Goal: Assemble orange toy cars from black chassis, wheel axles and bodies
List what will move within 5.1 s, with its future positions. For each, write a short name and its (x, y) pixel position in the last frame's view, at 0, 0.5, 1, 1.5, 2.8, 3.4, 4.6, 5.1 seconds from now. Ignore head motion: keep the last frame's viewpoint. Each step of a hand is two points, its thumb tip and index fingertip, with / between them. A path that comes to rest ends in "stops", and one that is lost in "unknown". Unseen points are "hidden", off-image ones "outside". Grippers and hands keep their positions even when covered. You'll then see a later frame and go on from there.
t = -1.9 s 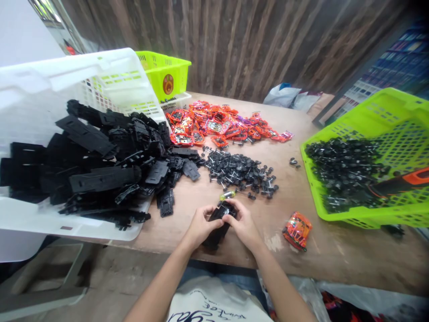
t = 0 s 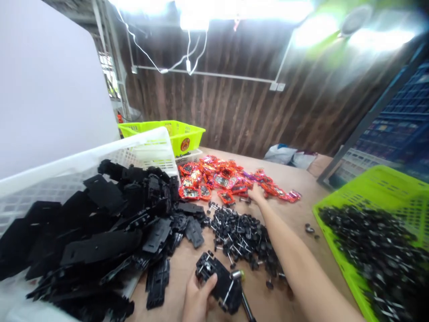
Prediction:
small hammer with black handle: (248, 309) (248, 309) (248, 309) (248, 309) (248, 309) (248, 309) (248, 309) outside
black car chassis: (219, 281) (219, 285) (210, 291) (230, 314) outside outside outside outside
metal axle with black wheels: (205, 266) (206, 268) (201, 273) (225, 287) hidden hidden hidden hidden
metal axle with black wheels: (229, 292) (228, 297) (216, 307) outside hidden hidden hidden hidden
left hand: (216, 274)/(208, 264) (216, 276)/(210, 266) (211, 283)/(203, 264) (230, 306)/(220, 284) outside/(216, 294) outside outside (220, 318)/(214, 304)
right hand: (244, 185)/(247, 183) (251, 196)/(249, 194) (257, 304)/(255, 283) outside/(267, 309) outside outside (247, 313)/outside outside

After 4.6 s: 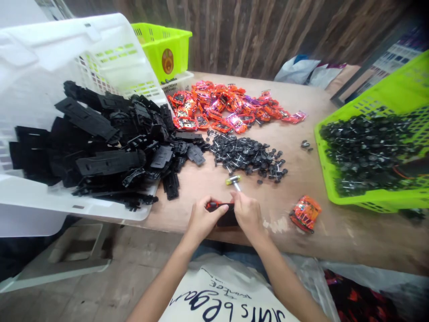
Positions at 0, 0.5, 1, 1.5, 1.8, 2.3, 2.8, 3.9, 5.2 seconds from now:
small hammer with black handle: (238, 190) (254, 238) (259, 215) stops
black car chassis: (225, 215) (219, 205) (236, 198) hidden hidden hidden hidden hidden hidden
orange car body: (213, 207) (220, 214) (237, 206) (293, 206) (295, 202) (290, 199) stops
black car chassis: (171, 184) (171, 184) (171, 184) (171, 184) (166, 174) (207, 189) (238, 200) (226, 206) (227, 187)
metal axle with black wheels: (306, 146) (306, 146) (306, 146) (306, 146) (306, 146) (307, 141) (251, 183) (227, 190) (217, 180)
left hand: (226, 207)/(220, 207) (218, 200)/(213, 194) (232, 211)/(239, 193) (213, 198)/(208, 181) (176, 188)/(173, 176) (208, 194)/(204, 184) (224, 202)/(230, 197) (223, 206)/(220, 191) (229, 186)/(215, 182)
right hand: (236, 194)/(234, 202) (265, 257)/(259, 263) (238, 210)/(236, 193) (287, 213)/(291, 204) (286, 207)/(290, 200) (299, 142)/(305, 140) (250, 185)/(249, 176) (233, 199)/(230, 190) (239, 202)/(236, 204)

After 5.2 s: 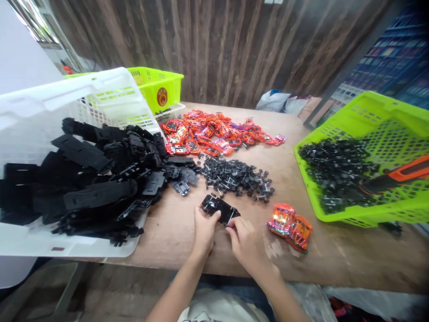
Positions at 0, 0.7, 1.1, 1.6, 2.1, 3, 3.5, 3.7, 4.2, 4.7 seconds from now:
small hammer with black handle: (247, 244) (247, 244) (247, 244) (247, 244) (247, 244) (247, 244) (247, 244) (247, 244) (247, 244) (248, 264)
black car chassis: (220, 211) (204, 206) (203, 204) (221, 225) (220, 241) (204, 239) (207, 242) (205, 242) (210, 246) (207, 233)
orange car body: hidden (217, 142) (229, 169) (233, 219) (230, 238) (208, 236) (206, 234) (208, 236) (201, 235) (208, 242)
metal axle with black wheels: (210, 205) (190, 197) (193, 194) hidden hidden hidden hidden hidden hidden hidden
metal axle with black wheels: (231, 217) (214, 211) (210, 213) hidden hidden hidden hidden hidden hidden hidden
left hand: (221, 211)/(208, 206) (203, 205)/(192, 201) (202, 202)/(195, 194) (222, 218)/(222, 207) (234, 245)/(228, 225) (207, 230)/(203, 230) (205, 243)/(202, 224) (207, 241)/(205, 236) (210, 234)/(208, 235) (202, 228)/(199, 220)
right hand: (232, 227)/(229, 229) (215, 139)/(220, 137) (220, 169)/(224, 162) (225, 228)/(228, 212) (229, 226)/(227, 219) (216, 243)/(213, 241) (213, 242)/(209, 232) (215, 242)/(210, 241) (221, 221)/(219, 229) (258, 282)/(252, 292)

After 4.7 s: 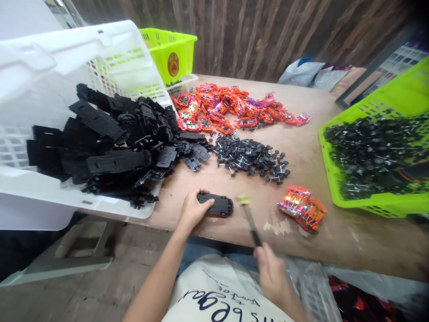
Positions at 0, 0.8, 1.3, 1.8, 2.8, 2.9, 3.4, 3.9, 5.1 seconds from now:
small hammer with black handle: (255, 234) (244, 203) stops
orange car body: (216, 215) (234, 205) (270, 201) stops
black car chassis: hidden (190, 160) (197, 153) (189, 170) (206, 147) (210, 149) (226, 177) (201, 194) (219, 205)
metal axle with black wheels: hidden hidden hidden hidden hidden hidden (258, 180) (217, 207) (227, 193)
left hand: (211, 201)/(208, 194) (223, 211)/(239, 201) (200, 165)/(193, 161) (192, 169)/(190, 167) (205, 152)/(204, 134) (209, 151)/(198, 132) (219, 169)/(215, 165) (207, 189)/(202, 179) (227, 204)/(222, 202)
right hand: (262, 251)/(255, 259) (241, 209)/(236, 199) (283, 198)/(279, 191) (336, 154)/(347, 153) (285, 137)/(290, 134) (296, 138)/(302, 135) (257, 173)/(266, 170) (225, 209)/(215, 203) (223, 200)/(226, 183)

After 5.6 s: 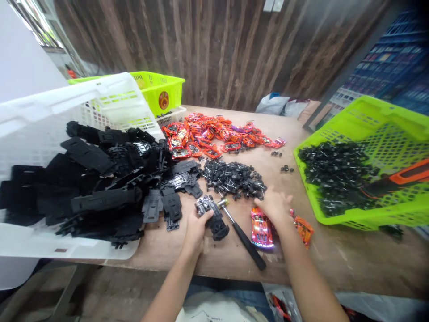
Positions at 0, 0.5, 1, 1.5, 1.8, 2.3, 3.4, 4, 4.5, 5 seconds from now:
black car chassis: (212, 217) (216, 205) (210, 206) (209, 206) (196, 212) (211, 233) (215, 239) (217, 250) (212, 248) (212, 248)
orange car body: hidden hidden hidden (239, 150) (231, 244) (228, 234) (219, 234) (219, 244) (212, 240) (213, 238)
metal axle with black wheels: (204, 207) (205, 199) (199, 198) (199, 198) (189, 201) (207, 219) hidden hidden hidden hidden
metal axle with black wheels: hidden (226, 210) (217, 211) (216, 212) (201, 221) hidden hidden hidden hidden hidden
left hand: (214, 209)/(207, 203) (216, 200)/(208, 197) (209, 199)/(204, 196) (208, 199)/(202, 197) (197, 206)/(188, 200) (211, 232)/(207, 215) (214, 241)/(204, 218) (215, 237)/(213, 236) (210, 252)/(206, 234) (214, 246)/(209, 242)
right hand: (258, 198)/(270, 192) (224, 220)/(228, 200) (221, 140)/(222, 139) (232, 142)/(236, 138) (232, 237)/(229, 222) (222, 242)/(230, 220) (218, 244)/(217, 229) (224, 246)/(223, 241) (225, 240)/(218, 235) (220, 240)/(218, 240)

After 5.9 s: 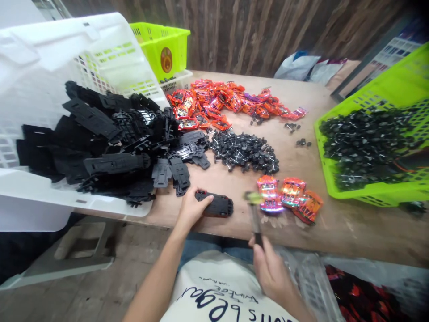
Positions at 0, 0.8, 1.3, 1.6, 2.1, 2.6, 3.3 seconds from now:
orange car body: (215, 215) (225, 200) (302, 192) (282, 189) stops
black car chassis: hidden (178, 177) (179, 166) (184, 164) (204, 170) (221, 181) (220, 191)
left hand: (211, 197)/(206, 194) (217, 204)/(229, 193) (191, 174)/(181, 164) (188, 172)/(182, 158) (208, 172)/(212, 167) (221, 193)/(219, 184) (228, 189)/(227, 185)

